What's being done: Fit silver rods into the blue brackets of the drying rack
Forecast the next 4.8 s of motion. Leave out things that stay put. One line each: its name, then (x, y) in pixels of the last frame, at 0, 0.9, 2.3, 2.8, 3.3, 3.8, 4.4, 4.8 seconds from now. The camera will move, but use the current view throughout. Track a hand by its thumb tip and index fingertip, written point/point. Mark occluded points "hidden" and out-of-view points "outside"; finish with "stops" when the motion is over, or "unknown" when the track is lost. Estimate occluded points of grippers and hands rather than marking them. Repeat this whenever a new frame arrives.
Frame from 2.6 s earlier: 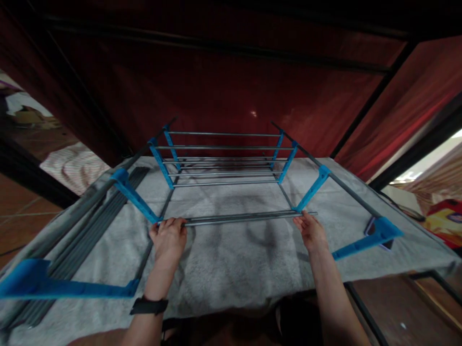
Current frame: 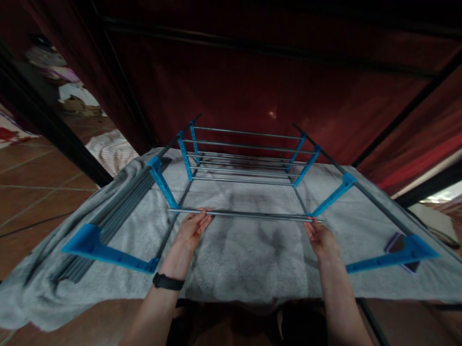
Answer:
silver metal rod: (244, 216) (234, 215) (245, 222) (248, 222) (253, 220) (255, 219) (251, 218) (247, 219)
left hand: (206, 213)/(203, 211) (218, 216)/(216, 213) (240, 221)/(234, 220) (236, 216)/(233, 219) (211, 206)/(210, 214) (193, 207)/(196, 208) (220, 211)/(215, 212) (232, 218)/(228, 216)
right hand: (311, 221)/(316, 221) (299, 215)/(306, 219) (274, 225)/(277, 224) (272, 226)/(273, 225) (279, 223)/(280, 222) (281, 223)/(283, 222) (276, 222)/(277, 222) (275, 220)/(276, 221)

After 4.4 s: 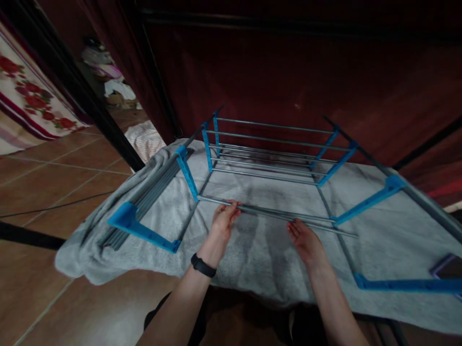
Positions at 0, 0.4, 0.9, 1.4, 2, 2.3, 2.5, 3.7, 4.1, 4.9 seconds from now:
silver metal rod: (270, 214) (265, 215) (257, 209) (255, 210) (247, 213) (250, 214) (250, 214) (273, 215) (275, 217) (278, 215)
left hand: (238, 203)/(233, 204) (250, 212)/(246, 209) (240, 209)/(237, 207) (242, 210)/(240, 208) (258, 215)/(254, 213) (260, 216)/(255, 214) (261, 215)/(257, 215) (243, 201)/(240, 207) (219, 196)/(216, 198) (234, 199)/(229, 201)
right hand: (296, 221)/(297, 222) (296, 219)/(297, 220) (330, 218)/(328, 219) (339, 221)/(344, 221) (316, 221)/(324, 220) (318, 220)/(324, 221) (318, 220)/(325, 224) (316, 226)/(318, 225) (325, 231)/(326, 229) (319, 223)/(321, 222)

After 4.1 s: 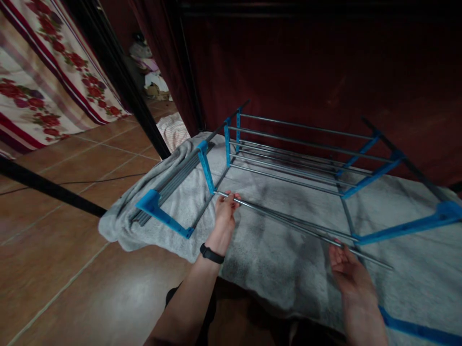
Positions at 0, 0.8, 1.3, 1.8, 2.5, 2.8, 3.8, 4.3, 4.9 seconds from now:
silver metal rod: (287, 223) (290, 221) (289, 223) (284, 222) (272, 215) (269, 213) (261, 208) (259, 207) (263, 205)
left hand: (233, 193)/(230, 194) (246, 198)/(242, 199) (268, 212)/(263, 214) (277, 218)/(272, 217) (275, 212)/(268, 210) (278, 215)/(271, 213) (283, 217)/(277, 214) (290, 221)/(285, 219) (304, 231)/(300, 228)
right hand: (342, 248)/(344, 245) (336, 238)/(338, 237) (332, 237)/(333, 235) (323, 236)/(325, 235) (333, 239)/(336, 239) (328, 237)/(331, 237) (341, 246)/(345, 243) (338, 244)/(340, 242) (340, 249)/(337, 252)

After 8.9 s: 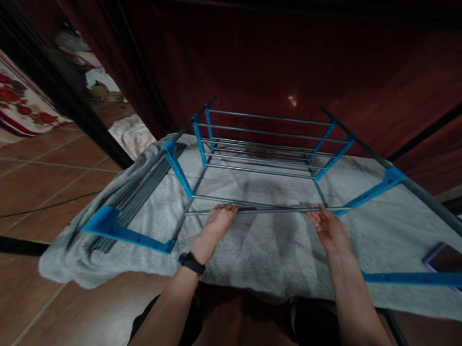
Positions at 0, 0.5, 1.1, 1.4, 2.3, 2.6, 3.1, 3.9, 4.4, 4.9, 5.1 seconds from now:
silver metal rod: (266, 210) (270, 216) (277, 221) (279, 222) (282, 218) (283, 216) (279, 210) (274, 208) stops
left hand: (229, 214)/(236, 214) (245, 220)/(252, 214) (258, 229)/(273, 218) (259, 229)/(274, 218) (244, 217)/(247, 217) (232, 210)/(234, 211) (219, 200)/(215, 190) (220, 194)/(216, 197) (225, 196)/(221, 199) (221, 196)/(219, 200) (217, 195)/(217, 197)
right hand: (319, 208)/(320, 209) (321, 216)/(323, 214) (331, 226)/(331, 220) (332, 227)/(332, 219) (335, 226)/(335, 220) (337, 227)/(337, 220) (335, 224)/(336, 217) (329, 219)/(330, 215) stops

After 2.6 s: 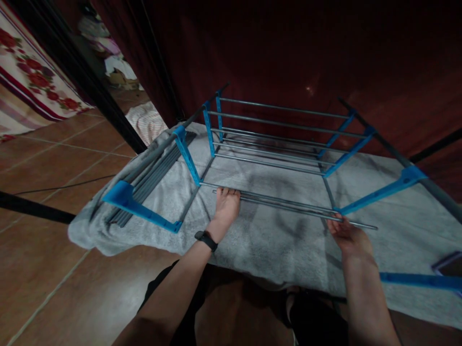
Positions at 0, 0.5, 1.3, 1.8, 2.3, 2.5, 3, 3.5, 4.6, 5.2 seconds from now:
silver metal rod: (287, 209) (284, 202) (278, 200) stops
left hand: (236, 198)/(239, 200) (225, 188)/(222, 178) (226, 182)/(222, 185) (231, 185)/(227, 187) (227, 184)/(225, 187) (224, 183)/(224, 185) stops
right hand: (343, 224)/(344, 217) (340, 221)/(342, 214) (335, 216)/(337, 212) (336, 216)/(337, 212) stops

